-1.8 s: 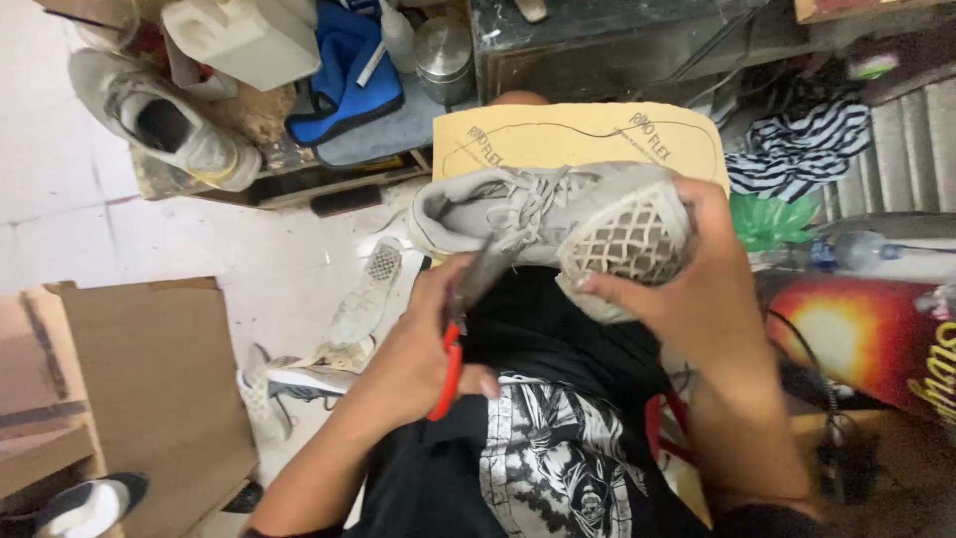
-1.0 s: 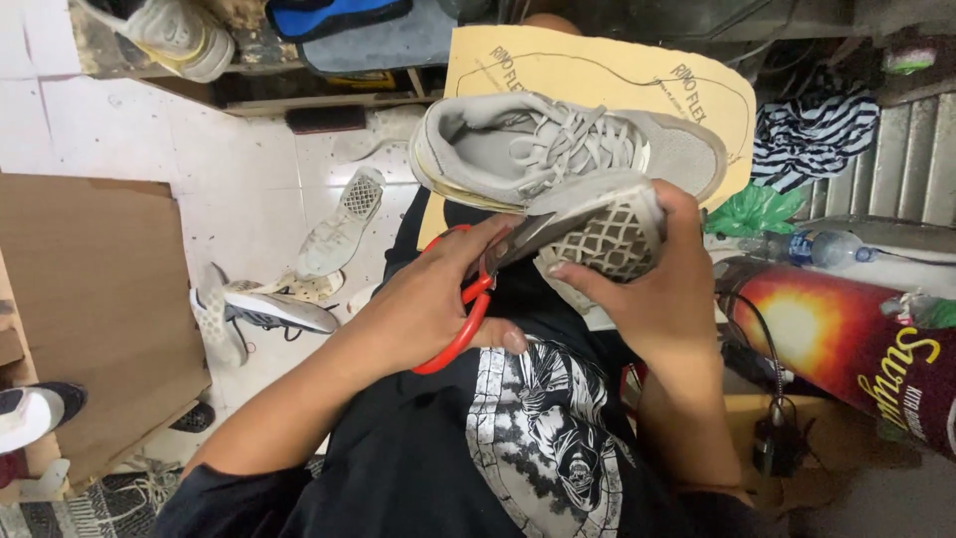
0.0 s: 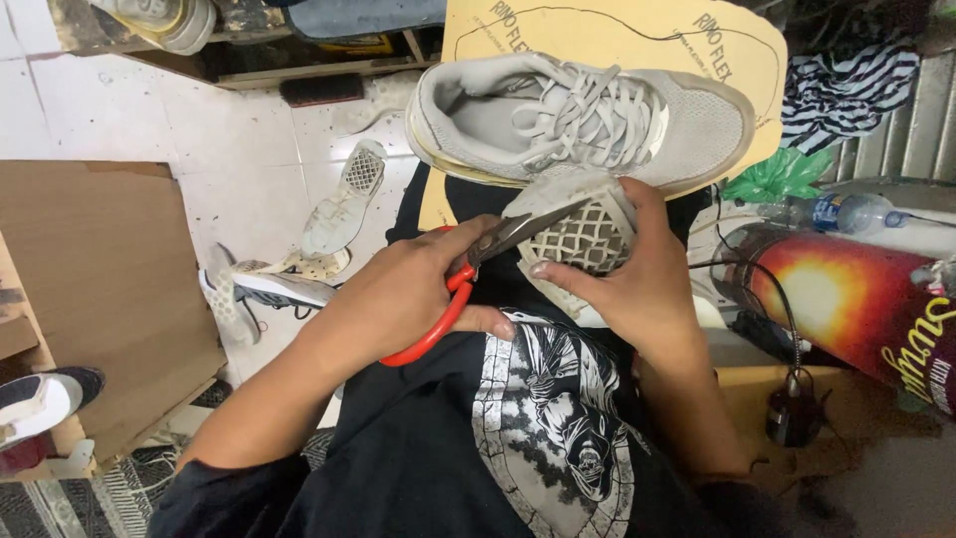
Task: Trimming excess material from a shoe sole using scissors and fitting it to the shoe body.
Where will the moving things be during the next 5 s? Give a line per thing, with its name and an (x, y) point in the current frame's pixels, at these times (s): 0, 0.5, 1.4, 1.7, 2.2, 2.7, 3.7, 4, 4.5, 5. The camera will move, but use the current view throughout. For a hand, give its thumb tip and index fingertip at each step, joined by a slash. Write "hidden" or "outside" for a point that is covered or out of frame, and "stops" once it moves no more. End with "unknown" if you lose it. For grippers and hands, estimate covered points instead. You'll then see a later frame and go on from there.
red-handled scissors: (468, 269) (459, 270) (457, 276) (463, 272) (456, 274) (450, 289) (451, 293) (440, 294) (328, 267) (481, 262)
lattice-patterned heel sole piece: (580, 239) (574, 242) (563, 252) (555, 263) (549, 266) (532, 283) (537, 282) (523, 281) (516, 263) (559, 290)
left hand: (515, 337)/(496, 215) (504, 332)/(482, 226) (505, 329)/(477, 239) (519, 321)/(504, 217) (511, 323)/(471, 262) (518, 330)/(482, 238) (498, 339)/(472, 255) (493, 314)/(464, 246) (301, 231)/(342, 262) (531, 279)/(511, 234)
right hand: (539, 269)/(613, 185) (537, 272)/(609, 181) (549, 282)/(577, 189) (558, 270)/(559, 243) (548, 278)/(560, 248) (543, 293)/(553, 242) (549, 293)/(553, 274) (525, 294)/(552, 272) (514, 274)/(532, 246) (562, 317)/(572, 254)

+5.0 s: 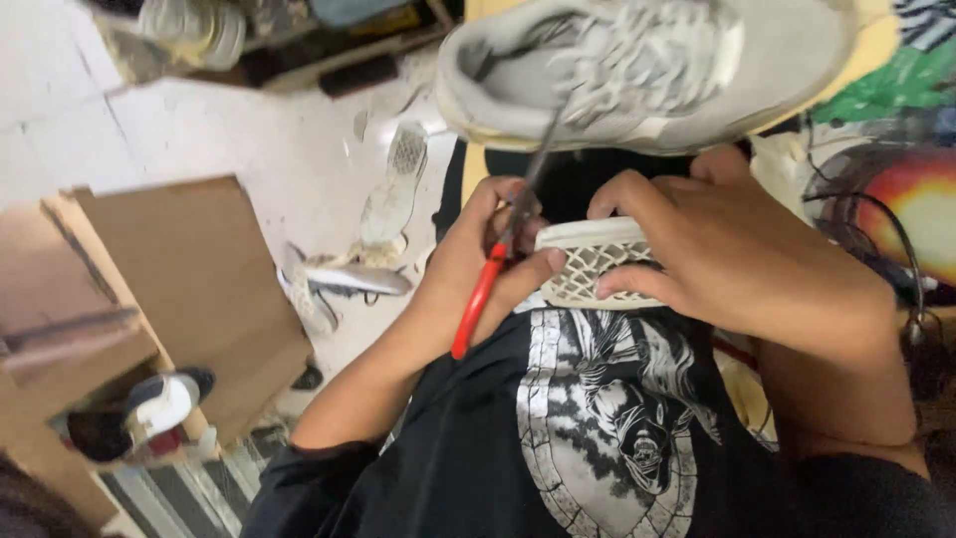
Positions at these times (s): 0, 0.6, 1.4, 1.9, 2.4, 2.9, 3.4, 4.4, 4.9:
red-handled scissors: (503, 244) (583, 248) (545, 247) (534, 247) (530, 247) (542, 255) (540, 255) (550, 256) (555, 262)
lattice-patterned heel sole piece: (597, 266) (825, 211) (767, 181) (739, 177) (735, 182) (740, 183) (716, 196) (715, 202) (705, 211)
smooth white rubber sole offcut: hidden outside outside outside outside outside (889, 28) (890, 37) (845, 46)
left hand: (561, 257)/(535, 208) (760, 260)/(651, 231) (623, 330)/(600, 165) (611, 306)/(579, 168) (607, 314)/(575, 181) (617, 337)/(598, 180) (617, 326)/(592, 189) (638, 330)/(609, 188) (648, 347)/(622, 159)
right hand: (605, 295)/(611, 221) (707, 330)/(753, 209) (747, 216)/(831, 115) (710, 214)/(785, 108) (710, 222)/(775, 128) (723, 216)/(773, 131) (692, 234)/(717, 162) (692, 239)/(702, 186) (686, 239)/(680, 194)

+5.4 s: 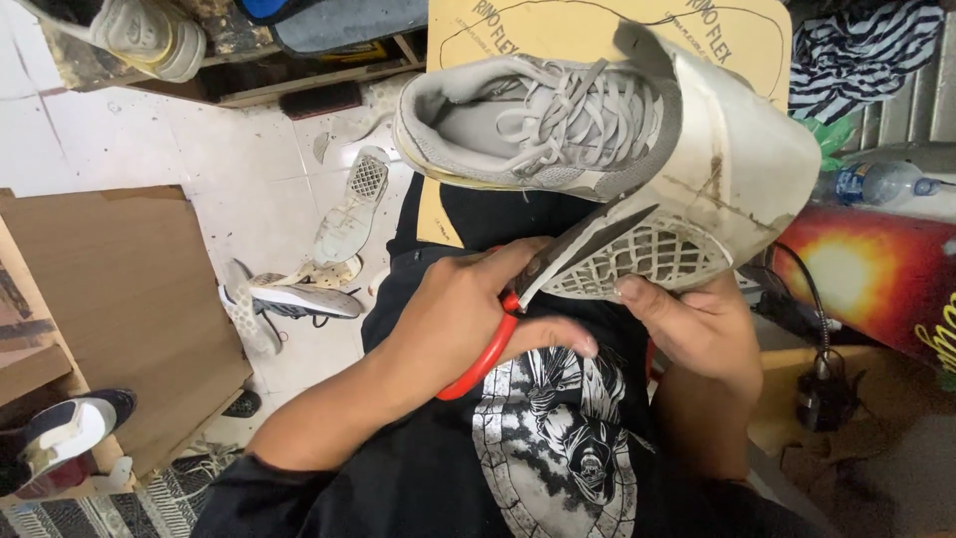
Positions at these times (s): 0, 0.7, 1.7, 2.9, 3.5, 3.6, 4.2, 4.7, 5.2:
red-handled scissors: (511, 299) (507, 295) (509, 300) (497, 298) (507, 304) (508, 305) (517, 309) (508, 314) (579, 307)
lattice-patterned heel sole piece: (635, 262) (615, 258) (624, 262) (624, 275) (618, 293) (619, 292) (600, 316) (628, 272) (639, 310)
smooth white rubber sole offcut: (732, 142) (695, 139) (668, 132) (605, 136) (574, 148) (572, 146) (541, 162) (546, 137) (553, 152)
left hand: (592, 356)/(566, 244) (591, 344)/(561, 238) (589, 331)/(566, 248) (555, 338)/(533, 250) (569, 349)/(555, 262) (569, 349)/(552, 273) (588, 348)/(589, 263) (585, 330)/(530, 304) (659, 360)/(672, 256)
right hand: (628, 281)/(630, 239) (610, 282)/(602, 255) (616, 284)/(597, 245) (638, 280)/(611, 262) (639, 303)/(647, 310) (637, 300)/(653, 310) (624, 316)/(682, 308) (697, 285)/(645, 233) (654, 296)/(635, 297)

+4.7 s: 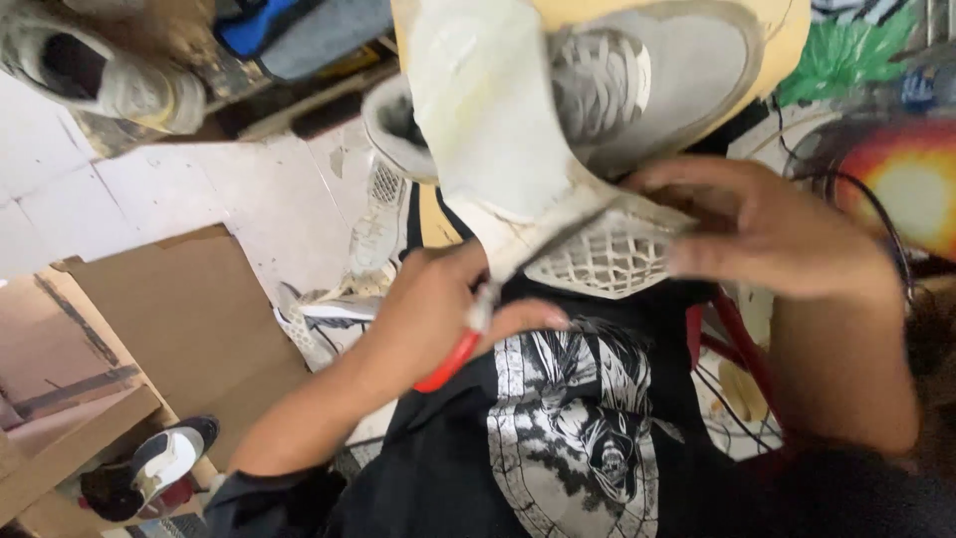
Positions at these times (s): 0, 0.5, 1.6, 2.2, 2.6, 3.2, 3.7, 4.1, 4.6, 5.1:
red-handled scissors: (475, 323) (532, 312) (539, 290) (544, 280) (580, 269) (533, 274) (532, 281) (533, 285) (527, 293) (519, 285)
lattice-patterned heel sole piece: (605, 257) (621, 297) (666, 274) (679, 244) (732, 163) (749, 169) (760, 171) (731, 197) (698, 215) (679, 215)
smooth white rubber sole offcut: (490, 127) (492, 142) (490, 121) (485, 108) (494, 115) (494, 110) (496, 110) (490, 112) (488, 115) (482, 88)
left hand: (556, 330)/(502, 307) (625, 360)/(631, 240) (605, 372)/(612, 223) (623, 341)/(588, 221) (665, 298)/(638, 207) (661, 357)/(613, 172) (654, 345)/(593, 201) (647, 334)/(599, 216) (657, 386)/(596, 219) (608, 349)/(589, 207)
right hand: (675, 264)/(623, 208) (634, 280)/(618, 282) (639, 279)/(638, 227) (646, 266)/(644, 204) (738, 197)/(690, 107) (682, 201)/(705, 120) (669, 193)/(685, 116) (656, 223)/(679, 175) (642, 260)/(657, 213) (623, 251)/(640, 200)

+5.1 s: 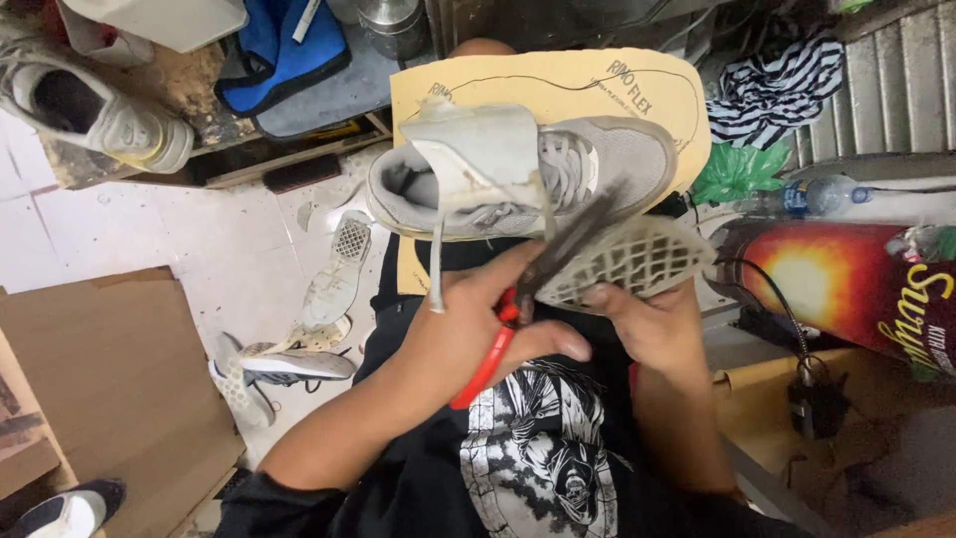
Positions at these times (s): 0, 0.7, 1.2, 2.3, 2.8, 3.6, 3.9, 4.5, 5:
red-handled scissors: (515, 303) (110, 271) (253, 151) (253, 86) stops
lattice-patterned heel sole piece: (630, 263) (695, 221) (669, 211) (684, 210) (702, 215) (750, 229) (801, 260) (555, 256) (542, 255)
grey laced sneaker: (545, 176) (545, 176) (545, 176) (545, 176) (542, 173) (536, 166) (511, 124) (556, 178) (543, 190)
smooth white rubber sole offcut: (475, 161) (432, 111) (432, 111) (429, 124) (229, 217) hidden hidden hidden hidden
left hand: (585, 355)/(567, 249) (109, 203)/(99, 177) (277, 155)/(227, 124) (383, 147)/(405, 143) (133, 227)/(171, 228) (495, 209)/(451, 197) (450, 95)/(455, 139) (514, 173)/(533, 203) (507, 173)/(542, 195)
right hand: (589, 290)/(601, 251) (705, 243)/(676, 199) (692, 214)/(682, 179) (680, 231)/(687, 200) unknown

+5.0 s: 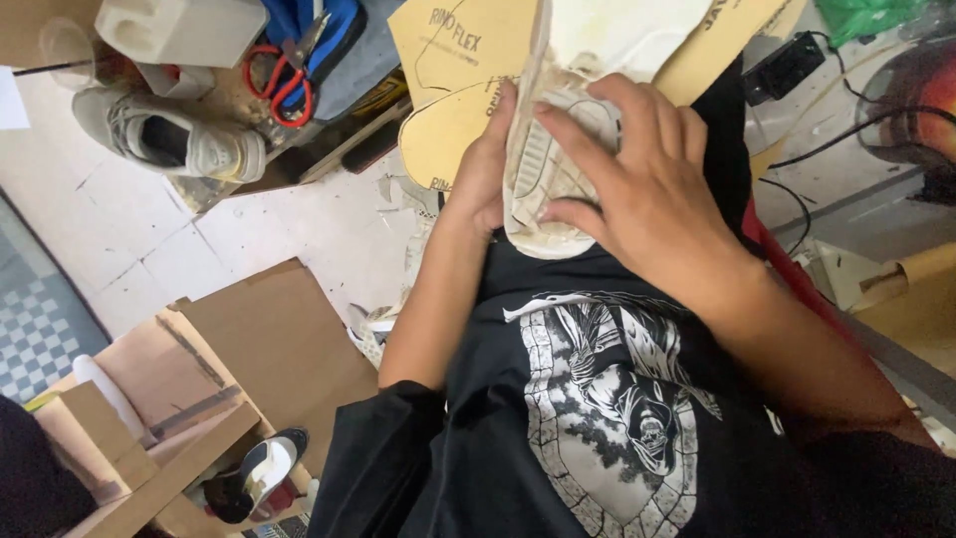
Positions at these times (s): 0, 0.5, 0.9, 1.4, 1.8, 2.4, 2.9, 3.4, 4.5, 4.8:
lattice-patterned heel sole piece: (560, 172) (553, 178) (563, 175) (543, 175) (529, 162) (514, 146) (506, 135) (508, 122) (487, 117) (487, 106)
grey laced sneaker: (586, 90) (589, 86) (597, 75) (581, 77) (540, 51) (523, 48) (513, 39) (519, 35) (517, 71) (515, 68)
left hand: (510, 84)/(567, 97) (512, 87)/(566, 108) (502, 85)/(556, 111) (501, 86)/(558, 114) (547, 202)/(492, 103) (548, 192)/(487, 93) (549, 190)/(509, 99) (557, 183)/(545, 127) (504, 191)/(504, 101) (508, 176)/(493, 61)
right hand: (544, 217)/(541, 111) (547, 252)/(526, 144) (546, 250)/(541, 139) (548, 247)/(523, 140) (547, 213)/(539, 77) (569, 115)/(588, 40) (555, 125)/(565, 55) (557, 127)/(567, 54) (501, 233)/(549, 82) (491, 230)/(546, 77)

